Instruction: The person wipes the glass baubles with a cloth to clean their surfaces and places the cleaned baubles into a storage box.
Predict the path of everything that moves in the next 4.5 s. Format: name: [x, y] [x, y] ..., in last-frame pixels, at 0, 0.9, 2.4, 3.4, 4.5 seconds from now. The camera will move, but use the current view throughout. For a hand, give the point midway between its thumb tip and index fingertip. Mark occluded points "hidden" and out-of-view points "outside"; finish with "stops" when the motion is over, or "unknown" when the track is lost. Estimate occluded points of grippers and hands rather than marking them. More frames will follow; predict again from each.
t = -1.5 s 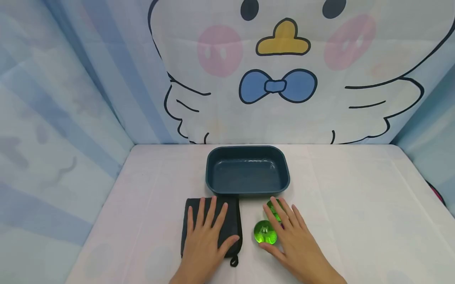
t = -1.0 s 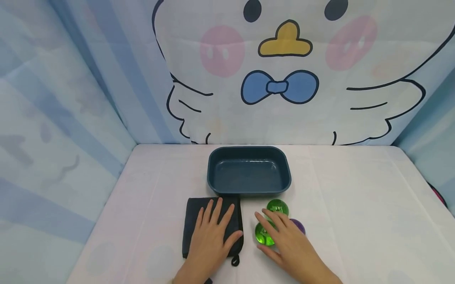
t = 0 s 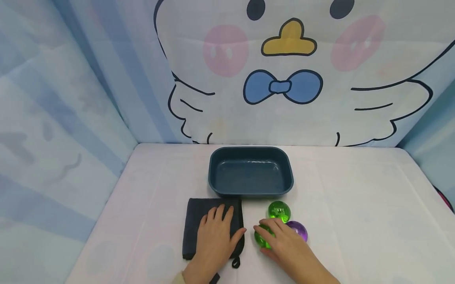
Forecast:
dark gray cloth: [213, 227] [213, 227] [208, 225] [222, 225] [223, 225]
green glass bauble: [266, 235] [266, 236] [265, 238] [261, 226] [246, 219]
left hand: [240, 217] [240, 220] [229, 217] [226, 211] [227, 209]
right hand: [258, 239] [259, 239] [262, 241] [259, 228] [246, 220]

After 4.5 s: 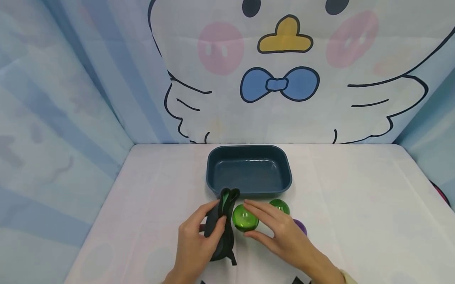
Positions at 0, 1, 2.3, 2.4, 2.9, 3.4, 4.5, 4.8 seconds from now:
dark gray cloth: [222, 225] [244, 221] [242, 225] [242, 227] [240, 230] [240, 227] [241, 226] [239, 224]
green glass bauble: [245, 218] [253, 208] [250, 213] [250, 215] [246, 219] [247, 217] [246, 215] [242, 211]
left hand: [225, 209] [235, 217] [239, 217] [240, 216] [240, 219] [240, 216] [238, 216] [236, 213]
right hand: [245, 219] [254, 208] [249, 210] [249, 211] [251, 217] [248, 224] [251, 213] [251, 217]

